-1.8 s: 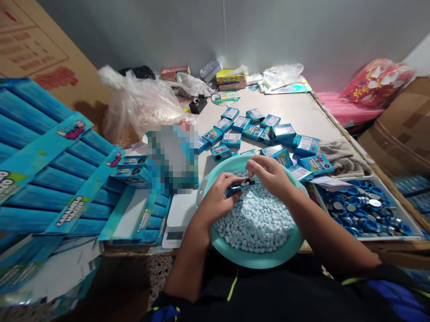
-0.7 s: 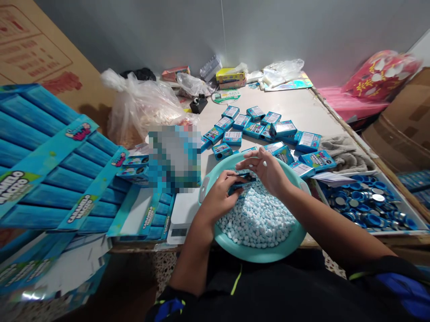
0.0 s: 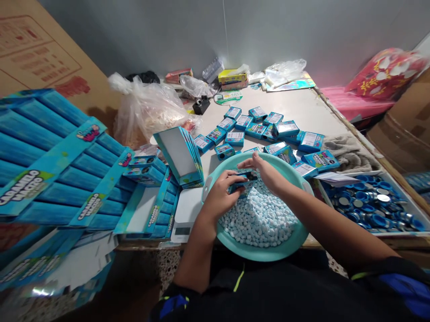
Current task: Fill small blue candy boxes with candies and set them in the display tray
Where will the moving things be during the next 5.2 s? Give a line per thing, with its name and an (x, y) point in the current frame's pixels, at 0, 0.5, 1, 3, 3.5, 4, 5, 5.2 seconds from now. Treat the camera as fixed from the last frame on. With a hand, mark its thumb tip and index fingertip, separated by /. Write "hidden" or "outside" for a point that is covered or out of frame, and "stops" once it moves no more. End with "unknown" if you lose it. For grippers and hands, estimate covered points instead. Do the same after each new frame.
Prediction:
small blue candy box: (241, 182) (241, 184) (239, 186) (241, 182) (249, 184) (248, 181) (247, 176) (248, 176)
right hand: (252, 150)/(239, 170) (248, 165)/(245, 165) (244, 172)/(245, 172) (253, 153)/(254, 157) (251, 151)/(252, 154) (252, 150)/(253, 154) (266, 148)/(264, 150) (267, 148)/(264, 150)

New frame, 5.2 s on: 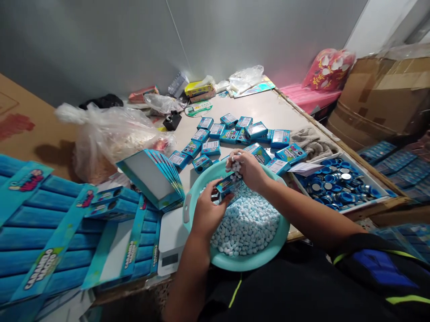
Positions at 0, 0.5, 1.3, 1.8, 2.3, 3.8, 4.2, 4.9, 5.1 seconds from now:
small blue candy box: (226, 187) (211, 181) (215, 185) (204, 187) (210, 188) (231, 191) (226, 188) (226, 187) (221, 186)
left hand: (231, 194)/(223, 180) (215, 187)/(206, 176) (220, 193)/(208, 179) (206, 191)/(190, 182) (217, 192)/(202, 182) (235, 199)/(233, 186) (233, 196)/(227, 183) (230, 197)/(224, 181) (227, 194)/(219, 179)
right hand: (234, 158)/(233, 160) (218, 165)/(219, 172) (216, 170)/(212, 178) (221, 212)/(222, 191) (223, 229)/(222, 217) (227, 160)/(229, 169) (224, 158)/(222, 170) (223, 167)/(222, 173) (223, 177)/(220, 177)

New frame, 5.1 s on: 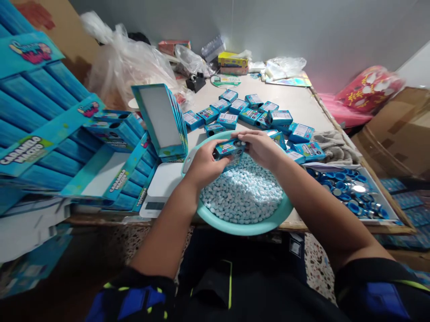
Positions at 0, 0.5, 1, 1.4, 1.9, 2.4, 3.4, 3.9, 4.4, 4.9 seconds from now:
small blue candy box: (228, 149) (230, 150) (224, 142) (221, 143) (222, 144) (205, 142) (160, 175) (160, 175) (163, 174) (159, 169)
left hand: (233, 156)/(230, 140) (234, 156)/(231, 137) (226, 147)/(217, 125) (224, 149)/(216, 117) (229, 151)/(215, 121) (209, 147)/(176, 111) unknown
right hand: (235, 137)/(232, 137) (234, 128)/(235, 135) (237, 130)/(235, 137) (236, 126)/(233, 136) (231, 130)/(232, 137) (238, 123)/(236, 136) (229, 196)/(225, 186) (232, 184)/(232, 186) (232, 172)/(232, 172) (222, 156)/(223, 161)

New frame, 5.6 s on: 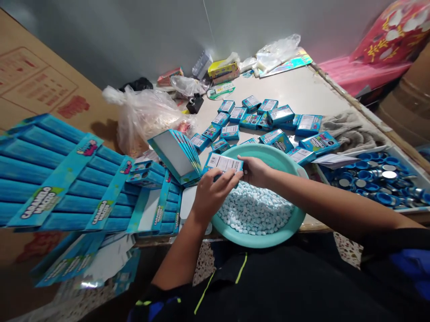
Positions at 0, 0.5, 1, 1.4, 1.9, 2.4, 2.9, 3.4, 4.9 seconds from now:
small blue candy box: (224, 165) (221, 164) (218, 157) (211, 180) (185, 204) stops
left hand: (225, 178)/(240, 170) (226, 178)/(241, 169) (224, 173)/(240, 164) (210, 188)/(204, 174) (193, 212)/(163, 207) (152, 257)/(145, 264) (167, 239)/(158, 245) (197, 218)/(197, 213) (244, 208)/(250, 207)
right hand: (236, 157)/(235, 160) (237, 158)/(235, 161) (238, 156)/(235, 159) (234, 170)/(237, 177) (244, 194)/(241, 188) (247, 199)/(249, 198) (249, 200)/(251, 200) (251, 202)/(253, 201) (255, 198)/(260, 202)

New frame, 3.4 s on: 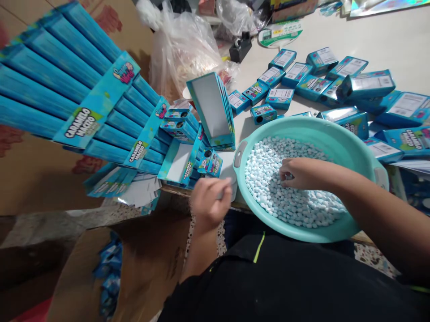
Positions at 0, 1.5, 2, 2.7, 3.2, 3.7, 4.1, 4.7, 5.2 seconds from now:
small blue candy box: (210, 163) (210, 163) (210, 163) (210, 163) (210, 163) (210, 163) (210, 163) (211, 161) (167, 135)
left hand: (228, 184)/(231, 180) (278, 187)/(282, 188) (257, 175)/(262, 172) (214, 151)/(213, 147) (204, 154)/(205, 146) (294, 203)/(287, 199) (293, 204)/(286, 200) (212, 167)/(206, 152) (160, 148)/(177, 132)
right hand: (283, 184)/(285, 183) (290, 181)/(294, 187) (290, 182)/(292, 185) (291, 180)/(290, 181) (291, 179)/(282, 176) (292, 180)/(290, 183) (294, 180)/(293, 185) (293, 181)/(291, 185) (294, 180)/(288, 180)

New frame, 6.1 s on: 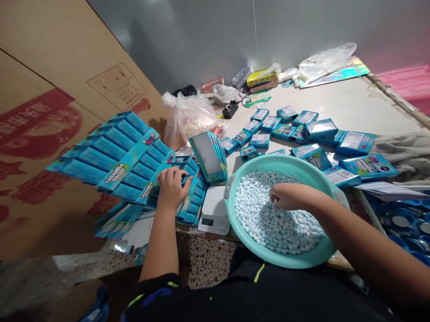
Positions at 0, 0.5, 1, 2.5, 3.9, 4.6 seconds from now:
small blue candy box: (249, 153) (249, 153) (249, 153) (248, 177) hidden (265, 188)
left hand: (191, 178)/(187, 176) (195, 182)/(179, 168) (186, 196)/(181, 183) (249, 173)/(244, 162) unknown
right hand: (281, 206)/(275, 208) (267, 212)/(262, 200) (268, 214)/(263, 201) unknown

